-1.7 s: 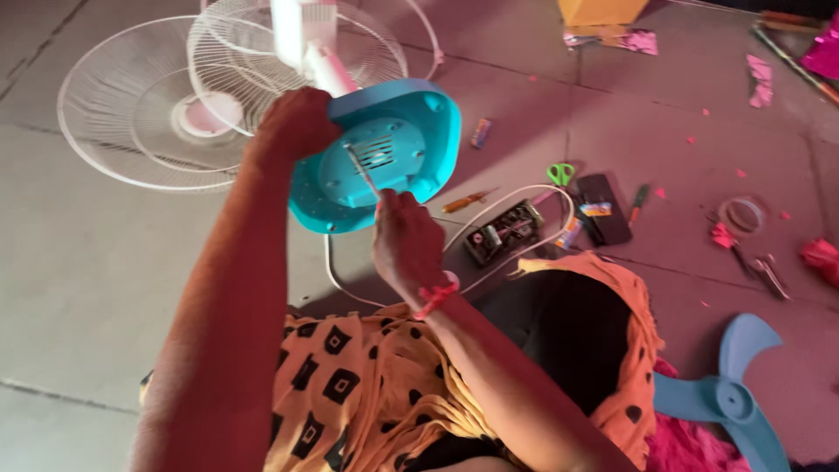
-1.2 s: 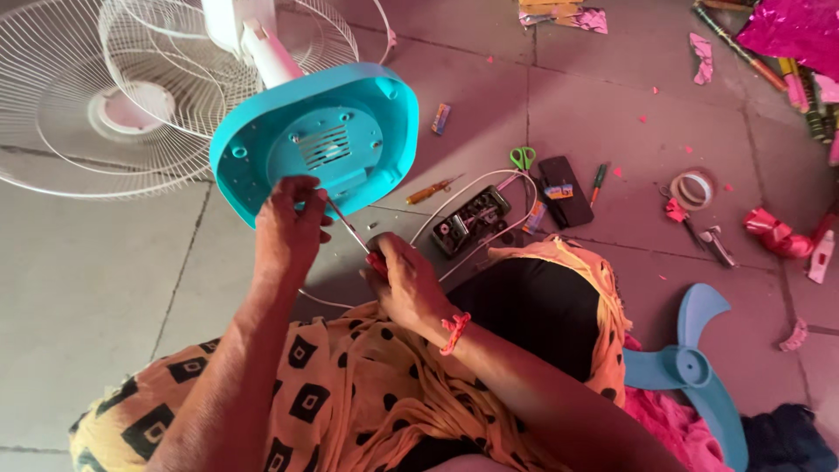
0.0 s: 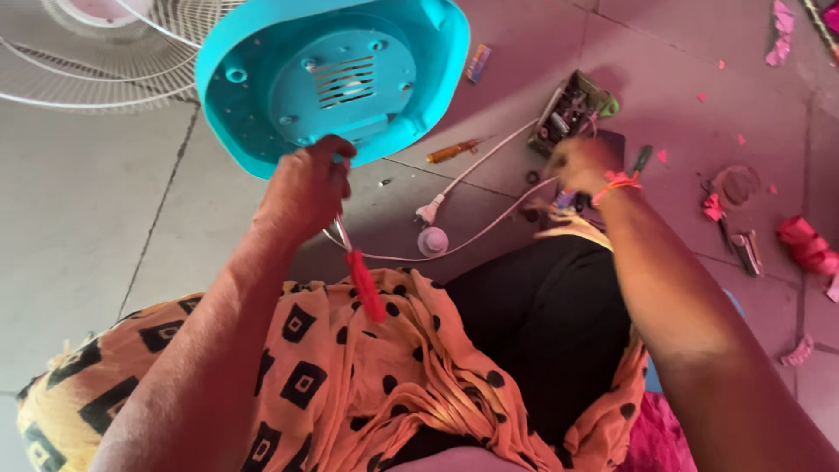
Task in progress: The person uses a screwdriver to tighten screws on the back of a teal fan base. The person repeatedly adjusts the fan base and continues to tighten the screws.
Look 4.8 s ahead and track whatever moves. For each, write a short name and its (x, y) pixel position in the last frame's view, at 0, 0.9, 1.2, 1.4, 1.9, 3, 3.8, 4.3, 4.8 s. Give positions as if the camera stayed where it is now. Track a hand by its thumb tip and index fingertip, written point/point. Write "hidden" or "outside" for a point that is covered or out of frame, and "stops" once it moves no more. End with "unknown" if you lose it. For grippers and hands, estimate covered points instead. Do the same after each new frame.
red-handled screwdriver: (354, 257) (359, 242) (358, 242) (358, 241) (361, 222) (272, 235) (214, 201) (217, 206) (216, 213)
left hand: (345, 162)/(354, 155) (340, 153)/(346, 151) (340, 153)/(347, 151) (340, 152)/(346, 150) (318, 136)/(329, 134) (282, 111)/(289, 109) (168, 66)/(195, 78) stops
right hand: (553, 172)/(554, 162) (535, 214)/(533, 198) (555, 186)/(559, 178) (559, 182)/(569, 172) (367, 257)/(364, 227) (344, 119)/(336, 136) (308, 73)/(330, 86) (319, 62)/(302, 76) (294, 81)/(321, 97)

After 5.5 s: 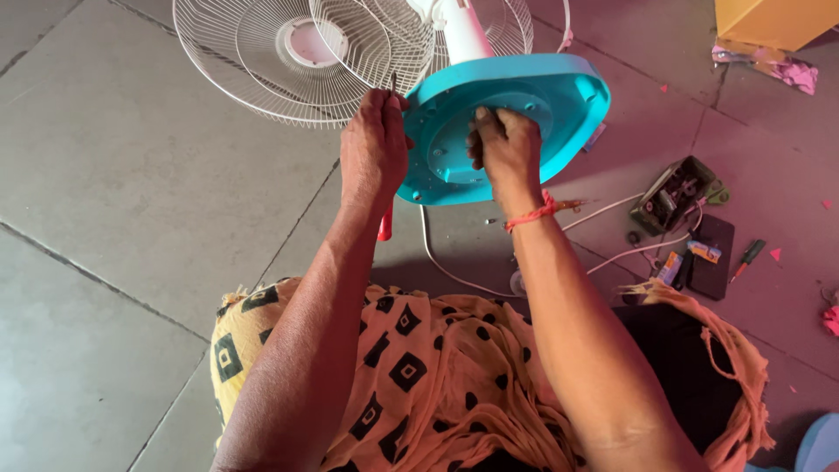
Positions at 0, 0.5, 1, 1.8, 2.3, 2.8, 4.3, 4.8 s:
red-handled screwdriver: (387, 212) (388, 215) (373, 203) (350, 181) (469, 227) (455, 222) stops
small metal screw: (490, 222) (490, 222) (487, 218) (420, 217) (374, 217) stops
left hand: (392, 95)/(400, 105) (390, 95)/(398, 104) (360, 74)/(373, 79) (313, 42)/(328, 53) (463, 157)/(471, 150) (442, 171)/(445, 164) (443, 170)/(444, 157) (476, 100)/(453, 103)
right hand: (477, 109)/(470, 129) (480, 178)/(494, 184) (489, 220)/(489, 215) (377, 225)/(364, 217) (478, 250)/(446, 263) (464, 230)/(443, 238) (469, 229)/(448, 234) (467, 219)/(443, 218)

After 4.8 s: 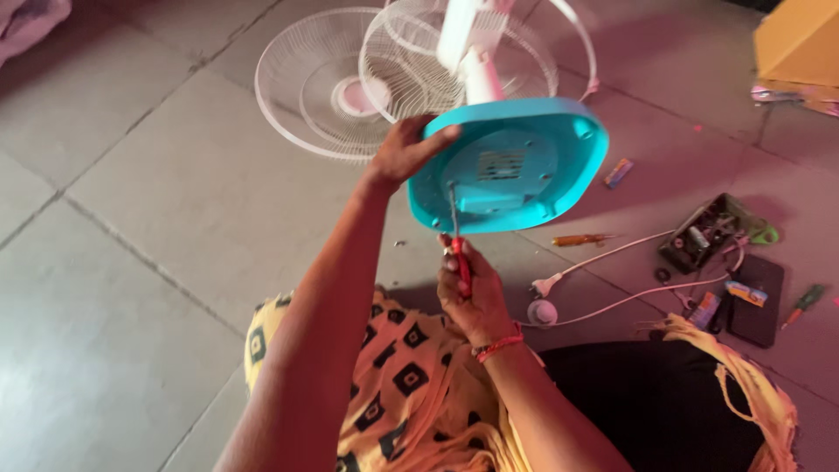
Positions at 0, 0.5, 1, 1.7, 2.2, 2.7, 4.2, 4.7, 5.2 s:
table fan with teal base: (502, 165) (492, 157) (494, 158) (487, 155) (498, 158) stops
left hand: (459, 130)/(447, 134) (435, 136)/(437, 128) (430, 152)/(379, 135) (403, 150)/(373, 150) (433, 157)/(436, 156) (438, 159)/(435, 157) (416, 157)/(420, 143) (443, 159)/(443, 160) (442, 156)/(441, 159)
right hand: (466, 239)/(443, 239) (452, 238)/(454, 225) (459, 239)/(449, 228) (465, 244)/(441, 243) (460, 248)/(465, 245) (469, 238)/(457, 231) (471, 245)/(454, 247) (470, 244)/(452, 251) (478, 238)/(464, 242)

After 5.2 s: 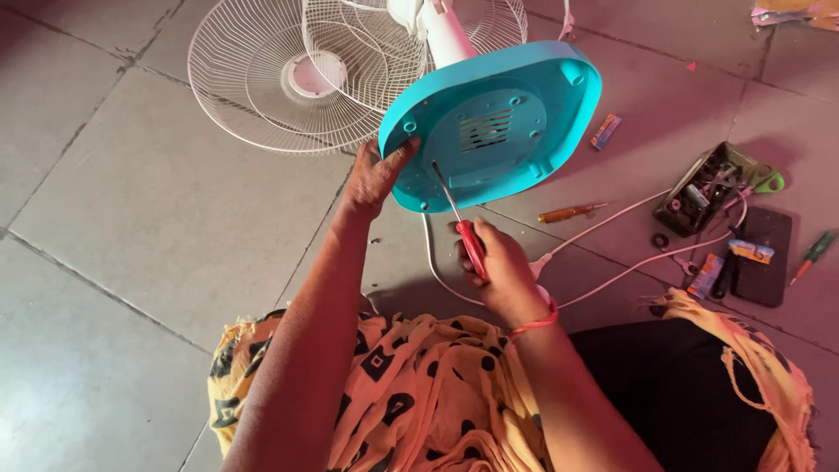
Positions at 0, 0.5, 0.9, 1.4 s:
left hand: (416, 141)/(418, 143) (420, 148)/(416, 140) (445, 194)/(439, 215) (400, 136)/(381, 127)
right hand: (468, 227)/(454, 232) (475, 233)/(483, 216) (455, 242)/(467, 224) (471, 233)/(453, 238)

